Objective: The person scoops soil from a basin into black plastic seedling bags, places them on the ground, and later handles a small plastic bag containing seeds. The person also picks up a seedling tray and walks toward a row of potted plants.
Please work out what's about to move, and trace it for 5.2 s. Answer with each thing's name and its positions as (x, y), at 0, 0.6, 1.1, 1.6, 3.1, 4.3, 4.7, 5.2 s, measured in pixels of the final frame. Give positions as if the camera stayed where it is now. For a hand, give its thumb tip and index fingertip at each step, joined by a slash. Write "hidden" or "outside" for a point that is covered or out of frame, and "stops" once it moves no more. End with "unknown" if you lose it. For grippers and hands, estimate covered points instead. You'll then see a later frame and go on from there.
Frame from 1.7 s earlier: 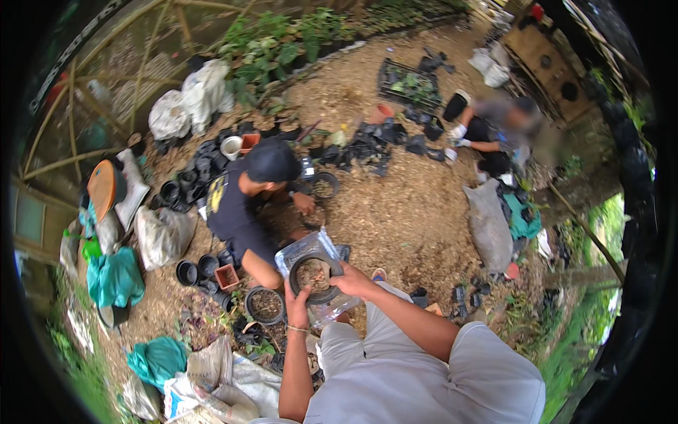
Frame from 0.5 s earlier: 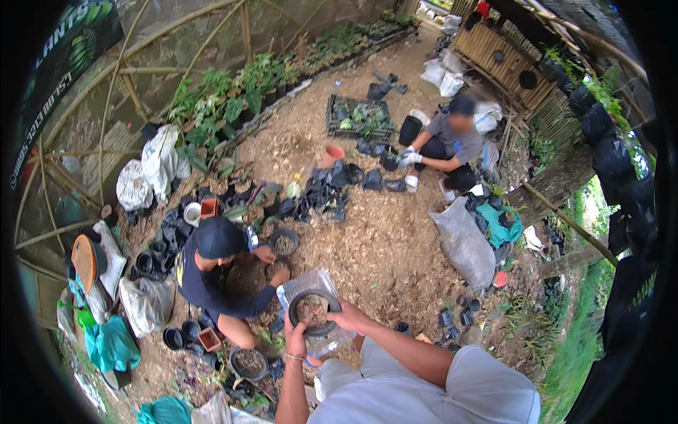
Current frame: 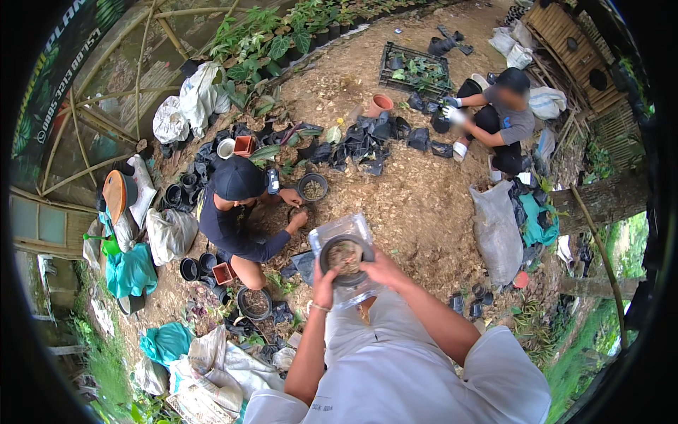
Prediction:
black soil pot with clear plastic tray: (345, 260) (413, 199) (344, 104) (288, 57) (239, 17) (177, 69) (157, 95) (154, 102)
left hand: (337, 267)/(329, 251) (403, 207)/(390, 195) (342, 118)/(335, 114) (287, 71)/(281, 72) (245, 26)/(240, 37) (185, 77)/(185, 84) (167, 102)/(167, 108) (160, 104)/(162, 114)
right hand: (360, 267)/(366, 251) (422, 210)/(419, 200) (361, 118)/(359, 115) (305, 66)/(307, 70) (249, 20)/(248, 24) (178, 61)/(178, 74) (172, 85)/(174, 90) (170, 95)/(171, 97)

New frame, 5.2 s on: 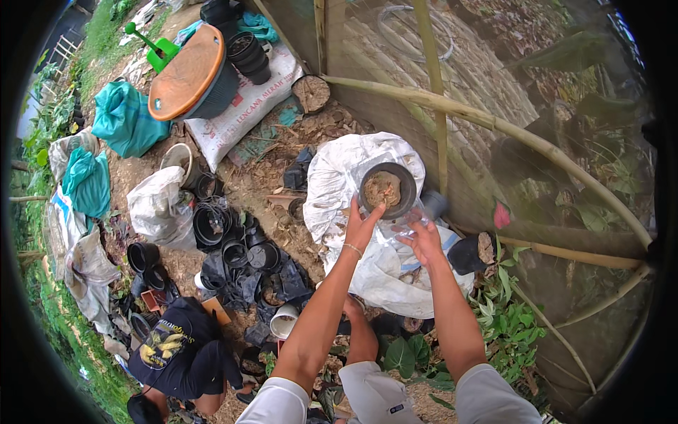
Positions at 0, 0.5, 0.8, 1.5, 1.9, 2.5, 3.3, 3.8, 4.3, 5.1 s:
black soil pot with clear plastic tray: (387, 191) (402, 154) (406, 154) (406, 154) (406, 154) hidden hidden hidden hidden hidden
left hand: (381, 206)/(360, 193) (367, 225)/(353, 211) (354, 240)/(342, 225) (316, 277)/(319, 267) (287, 418)/(290, 399) outside outside outside outside outside
right hand: (410, 222)/(410, 209) (425, 183)/(425, 177) (428, 179)/(434, 179) (345, 285)/(343, 277) (292, 413)/(292, 401) outside outside outside outside outside

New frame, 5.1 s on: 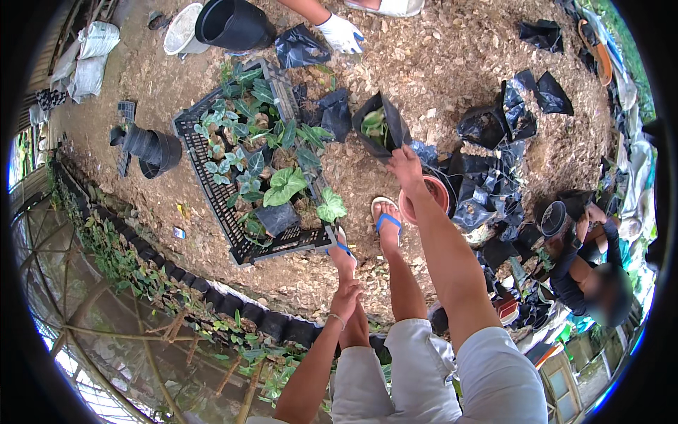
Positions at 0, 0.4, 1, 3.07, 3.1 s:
black seedling bag with green leaves: (379, 126) (371, 183) (330, 293) (146, 418) (145, 416)
left hand: (358, 285)/(360, 281) (324, 226)/(346, 223) (291, 228)/(323, 213) (151, 407)/(138, 393) (151, 406)/(138, 393)
right hand: (394, 152)/(395, 155) (418, 222)/(413, 220) (394, 392)/(400, 385) outside/(125, 407) outside/(124, 405)

